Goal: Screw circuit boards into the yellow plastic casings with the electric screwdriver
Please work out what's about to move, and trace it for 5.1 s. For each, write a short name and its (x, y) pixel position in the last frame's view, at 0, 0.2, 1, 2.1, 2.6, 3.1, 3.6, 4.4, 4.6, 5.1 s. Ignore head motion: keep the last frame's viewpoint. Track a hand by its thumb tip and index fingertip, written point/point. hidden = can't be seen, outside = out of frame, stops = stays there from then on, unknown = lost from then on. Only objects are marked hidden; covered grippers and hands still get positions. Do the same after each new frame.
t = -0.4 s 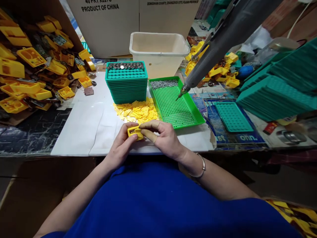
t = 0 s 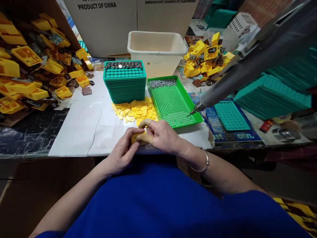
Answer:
grey electric screwdriver: (250, 66) (250, 66) (233, 49) hidden (247, 89) (244, 61) (215, 54) stops
yellow plastic casing: (137, 138) (142, 139) (150, 134) (149, 133) (124, 149) hidden hidden hidden hidden hidden
yellow plastic casing: (83, 81) (83, 81) (83, 81) (83, 81) (83, 81) (82, 84) (80, 122) (64, 138) (75, 125) (114, 144)
small circuit board: (86, 91) (86, 91) (86, 91) (86, 91) (86, 91) (86, 91) (96, 113) (76, 131) (87, 125) (108, 131)
flat yellow battery cover: (138, 137) (142, 136) (151, 130) (149, 129) hidden hidden hidden hidden hidden hidden
left hand: (140, 144)/(145, 134) (143, 141)/(145, 133) (158, 129)/(155, 131) (152, 129)/(154, 127) (128, 146)/(133, 147) (81, 86)/(81, 86) (83, 127)/(78, 132) (64, 143)/(63, 144) (58, 118)/(71, 127) (114, 150)/(113, 140)
right hand: (135, 139)/(139, 134) (149, 134)/(151, 126) (187, 77)/(177, 83) unknown

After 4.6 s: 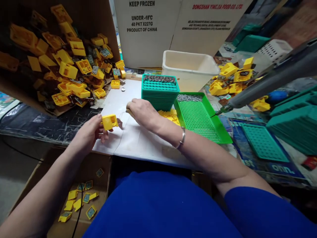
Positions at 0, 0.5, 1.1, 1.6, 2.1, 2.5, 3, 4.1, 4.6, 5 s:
yellow plastic casing: (109, 122) (140, 146) (145, 144) (145, 143) (154, 141) (149, 136) (153, 147) (156, 143) (157, 141) (161, 141)
small circuit board: (120, 124) (136, 132) (141, 132) (140, 130) (149, 129) (158, 127) hidden (158, 146) (157, 142) (160, 142)
left hand: (102, 114)/(107, 123) (140, 152)/(139, 142) (146, 151)/(141, 140) (149, 150)/(142, 140) (160, 148)/(154, 134) (158, 140)/(147, 130) (157, 152)/(156, 140) (160, 144)/(160, 136) (156, 144)/(162, 134) (160, 145)/(164, 135)
right hand: (129, 109)/(129, 111) (153, 142)/(153, 142) (158, 139)/(156, 141) (155, 137)/(152, 138) (156, 143)/(157, 143) (163, 143)/(154, 139) (167, 145)/(159, 140) (159, 147)/(154, 140) (156, 144)/(154, 140) (162, 146)/(158, 144)

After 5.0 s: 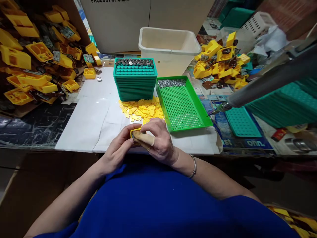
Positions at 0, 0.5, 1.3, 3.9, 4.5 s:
grey electric screwdriver: (275, 79) (275, 79) (268, 51) outside outside
yellow plastic casing: (135, 135) (143, 134) (154, 134) (139, 131) (142, 128)
small circuit board: (136, 136) (143, 134) (154, 134) hidden hidden
left hand: (136, 138)/(141, 128) (141, 134)/(145, 126) (155, 132)/(156, 126) (146, 127)/(143, 125) (141, 125)/(143, 120)
right hand: (138, 139)/(134, 138) (240, 86)/(203, 73) (209, 74)/(205, 79) (247, 112)/(255, 74) (145, 65)/(143, 68)

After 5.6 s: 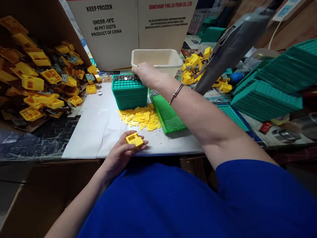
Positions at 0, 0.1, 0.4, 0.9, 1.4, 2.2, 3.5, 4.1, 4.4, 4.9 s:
yellow plastic casing: (135, 140) (134, 140) (131, 133) (132, 132) (131, 133) (133, 138) (137, 145) (140, 137) (139, 140) (145, 139)
flat yellow battery cover: hidden hidden hidden hidden hidden hidden (142, 135) (146, 130) (147, 136) (145, 138)
left hand: (137, 145)/(136, 133) (136, 145)/(135, 132) (136, 139)/(129, 125) (141, 139)/(131, 123) (141, 140)/(130, 124) (140, 144)/(135, 130) (140, 134)/(141, 138) (142, 132)/(142, 131) (143, 136)/(144, 133) (149, 141)/(151, 135)
right hand: (137, 75)/(134, 79) (139, 73)/(135, 77) (129, 110)/(127, 111) (132, 129)/(130, 128) (131, 134)/(130, 133) (134, 136)/(137, 137) (145, 136)/(142, 136) (146, 132)/(144, 132) (149, 142)/(147, 142) (147, 138)/(146, 132)

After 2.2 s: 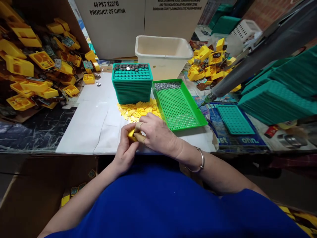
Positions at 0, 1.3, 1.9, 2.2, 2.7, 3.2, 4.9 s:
grey electric screwdriver: (260, 53) (260, 53) (260, 53) (260, 53) (260, 53) (260, 53) (267, 44)
yellow plastic casing: (133, 135) (137, 143) (140, 134) (140, 138) (146, 137) (152, 139) (153, 133)
flat yellow battery cover: hidden (143, 133) (148, 127) (149, 134) (146, 136) (151, 135) (153, 128)
left hand: (141, 142)/(136, 126) (142, 132)/(142, 136) (144, 130)/(143, 129) (144, 134)/(145, 131) (151, 139)/(153, 133) (154, 140)/(154, 133) (155, 129)/(156, 127)
right hand: (134, 133)/(137, 134) (146, 135)/(144, 134) (148, 130)/(146, 130) (151, 141)/(148, 140) (148, 136)/(148, 129) (157, 131)/(158, 121) (218, 69)/(205, 77)

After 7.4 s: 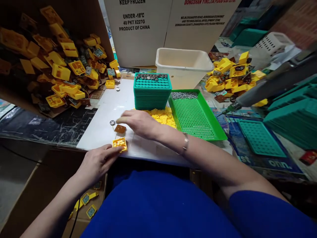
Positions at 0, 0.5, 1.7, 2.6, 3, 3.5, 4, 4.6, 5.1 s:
grey electric screwdriver: (282, 79) (282, 79) (282, 79) (282, 79) (282, 79) (282, 79) (282, 79) (282, 79) (305, 56)
yellow plastic casing: (120, 145) (121, 136) (150, 143) (147, 140) (150, 160) (152, 141) (149, 142) (151, 142) (166, 143)
small circuit board: (120, 129) (122, 122) (155, 131) (152, 127) (152, 132) (152, 139) (153, 147) (150, 142) (164, 143)
left hand: (118, 153)/(124, 150) (121, 143)/(126, 141) (153, 151)/(151, 137) (149, 143)/(148, 131) (151, 163)/(156, 152) (152, 146)/(155, 133) (151, 144)/(153, 136) (153, 144)/(157, 136) (167, 139)/(167, 135)
right hand: (124, 124)/(117, 127) (131, 114)/(127, 109) (155, 147)/(153, 145) (160, 143)/(152, 136) (160, 146)/(152, 143) (159, 154)/(159, 150) (157, 155)/(153, 149) (150, 143)/(149, 142) (274, 90)/(289, 70)

